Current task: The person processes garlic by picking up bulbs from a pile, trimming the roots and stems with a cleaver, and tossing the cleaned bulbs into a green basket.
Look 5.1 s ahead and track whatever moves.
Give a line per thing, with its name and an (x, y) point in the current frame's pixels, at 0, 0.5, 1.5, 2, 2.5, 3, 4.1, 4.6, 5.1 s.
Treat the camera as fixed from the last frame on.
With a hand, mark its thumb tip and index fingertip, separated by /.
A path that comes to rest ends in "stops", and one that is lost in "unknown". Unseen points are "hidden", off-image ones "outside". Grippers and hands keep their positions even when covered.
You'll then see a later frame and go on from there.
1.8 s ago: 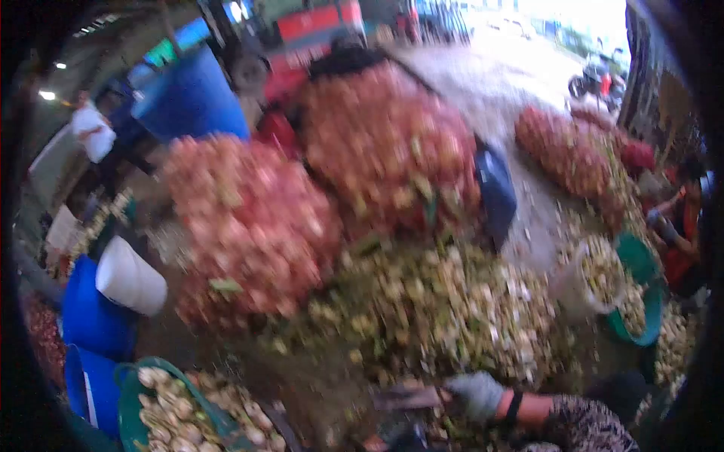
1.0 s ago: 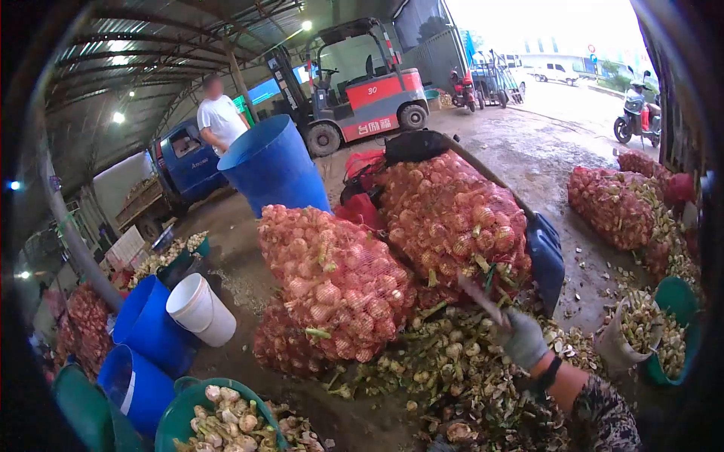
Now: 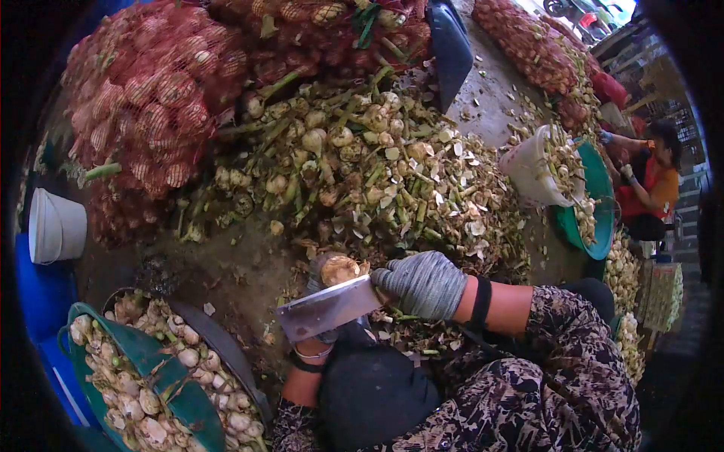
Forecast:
steel cleaver: (331, 308) (402, 205) (400, 238) (406, 192) (350, 296) (373, 240) (397, 241) (432, 222) (430, 226)
garlic bulb: (338, 271) (350, 298) hidden hidden hidden hidden hidden hidden hidden
garlic bulb: hidden hidden (377, 277) (362, 254) (344, 268) (353, 286) hidden hidden hidden
left hand: (334, 297)/(327, 271) (371, 302)/(357, 275) (376, 283)/(374, 269) (357, 278)/(346, 235) (354, 292)/(352, 272) (374, 296)/(356, 269) (302, 297)/(286, 276) (378, 235)/(380, 201) (343, 299)/(341, 279)
right hand: (395, 292)/(388, 281) (423, 231)/(424, 223) (419, 256)/(426, 240) (396, 234)/(392, 242) (411, 281)/(400, 272) (423, 254)/(420, 244) (427, 262)/(429, 249) (448, 249)/(453, 240) (446, 251)/(450, 245)

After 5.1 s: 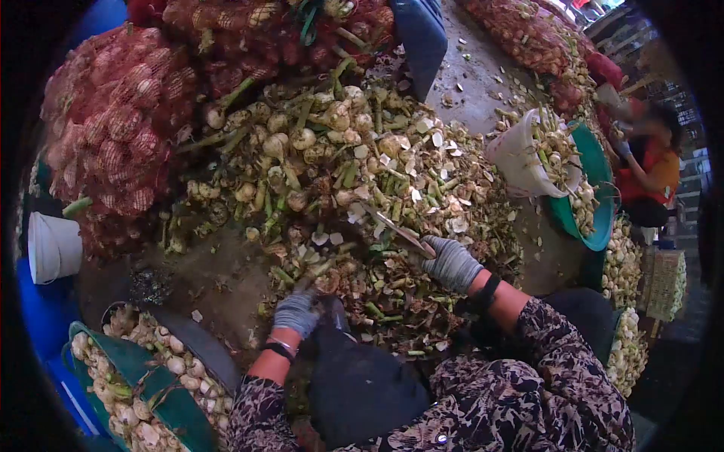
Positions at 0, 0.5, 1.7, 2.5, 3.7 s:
steel cleaver: (398, 229) (384, 241) (323, 183) (290, 313) (331, 253)
garlic bulb: hidden (304, 237) (317, 280) (302, 279) hidden
left hand: (317, 304)/(315, 283) (313, 245)/(294, 233) (319, 299)/(322, 271) (299, 300)/(304, 279) (202, 247)/(221, 231)
right hand: (415, 256)/(422, 248) (403, 267)/(411, 259) (308, 240)/(317, 231) (347, 312)/(342, 295) (366, 269)/(366, 252)

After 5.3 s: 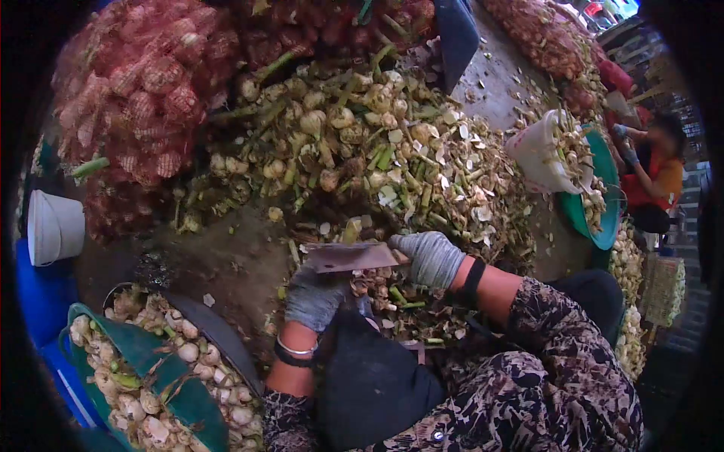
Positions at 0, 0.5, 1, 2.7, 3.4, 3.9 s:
steel cleaver: (351, 257) (386, 226) (403, 215) (332, 285) (344, 288) (410, 216)
garlic bulb: (328, 180) (328, 180) (324, 177) (335, 248) (340, 257) (178, 360)
left hand: (342, 271)/(337, 250) (239, 225)/(236, 207) (337, 188)/(333, 172) (311, 259)/(337, 245) (353, 287)/(356, 267) (189, 328)/(193, 311)
right hand: (395, 264)/(397, 246) (414, 255)/(421, 241) (427, 241)/(432, 231) (393, 276)/(386, 258) (401, 271)/(392, 256) (444, 234)/(445, 224)

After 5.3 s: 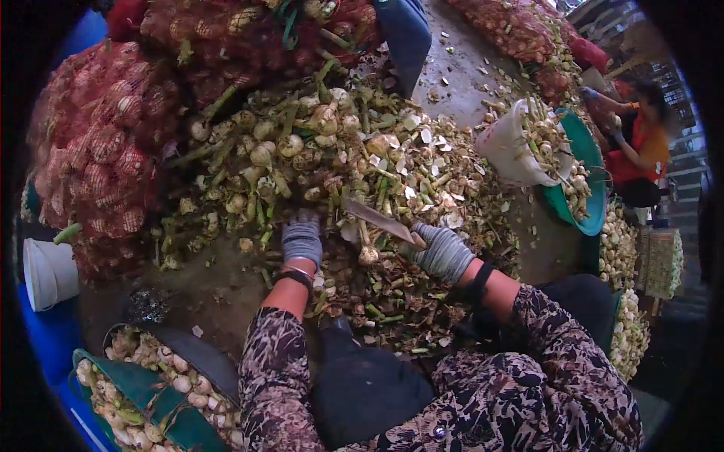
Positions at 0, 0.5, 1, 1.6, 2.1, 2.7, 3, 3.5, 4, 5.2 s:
steel cleaver: (379, 220) (326, 288) (307, 258) (327, 253) (302, 315) (381, 222) (388, 206) (394, 228) (335, 266) (324, 230)
garlic bulb: hidden (304, 298) (313, 288) (302, 278) (310, 278) (263, 322) hidden hidden hidden hidden
garlic bulb: (369, 254) (369, 254) (369, 254) (369, 254) (369, 254) (369, 254) (369, 254) (350, 246) (334, 296) (300, 269)
left hand: (315, 223)/(319, 207) (306, 286)/(308, 277) (329, 298)/(323, 275) (294, 285)/(304, 265) (316, 304)/(311, 282) (282, 332)/(259, 297) (184, 351)/(170, 308) (360, 254)/(352, 235) (319, 272)/(339, 264) (315, 293)/(300, 266)
right hand: (408, 245)/(413, 235) (370, 295)/(370, 278) (330, 292)/(343, 259) (322, 287)/(331, 273) (364, 298)/(354, 288) (408, 243)/(406, 234) (414, 232)/(417, 225) (420, 254)/(426, 242) (377, 286)/(374, 267) (323, 282)/(327, 259)

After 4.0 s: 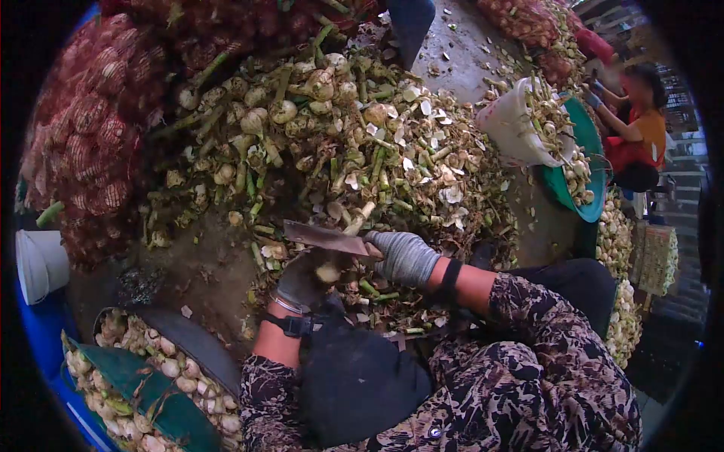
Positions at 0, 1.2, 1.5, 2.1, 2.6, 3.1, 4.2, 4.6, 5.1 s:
steel cleaver: (328, 238) (318, 199) (280, 263) (288, 299) (353, 206) (358, 205) (288, 243) (305, 283) (304, 296)
garlic bulb: (327, 271) (291, 242) (284, 244) (290, 263) (132, 381) hidden hidden hidden hidden
left hand: (312, 245)/(333, 237) (307, 268)/(291, 239) (291, 264)/(285, 242) (288, 284)/(294, 267) (152, 381)/(140, 339) (240, 181)/(227, 164) (327, 271)/(326, 246) (316, 274)/(315, 254) (310, 276)/(311, 254)
right hand: (373, 260)/(370, 241) (315, 255)/(320, 230) (326, 278)/(318, 253) (346, 283)/(338, 270) (395, 216)/(394, 205) (392, 234)/(395, 218) (333, 265)/(328, 235) (370, 275)/(355, 256) (371, 277)/(362, 266)

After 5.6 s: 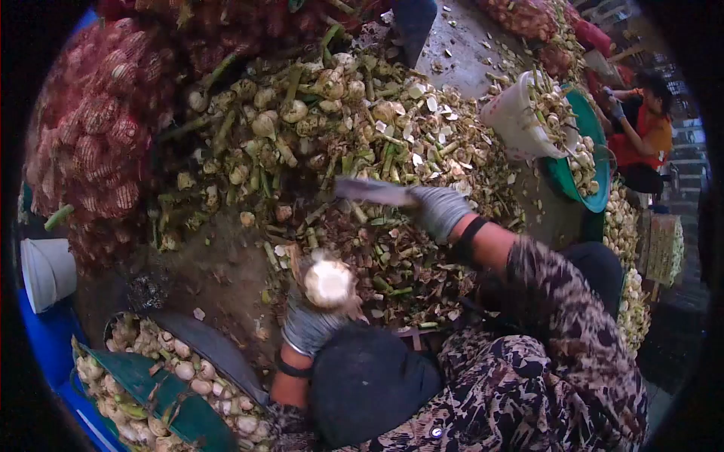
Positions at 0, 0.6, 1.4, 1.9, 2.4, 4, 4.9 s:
steel cleaver: (373, 192) (309, 259) (352, 173) (316, 280) (356, 213) (346, 218) (341, 217)
garlic bulb: hidden (334, 281) (321, 252) (321, 246) (323, 275) hidden hidden
left hand: (354, 289)/(339, 256) (317, 254)/(326, 245) (304, 260)/(298, 227) (325, 265)/(325, 241) (335, 278)/(329, 253) (317, 261)/(306, 235) (321, 274)/(315, 251)
right hand: (408, 213)/(410, 206) (356, 276)/(349, 242) (351, 216)/(356, 222) (379, 268)/(370, 251) (404, 225)/(403, 216) (375, 249)/(379, 228) (357, 244)/(355, 233)

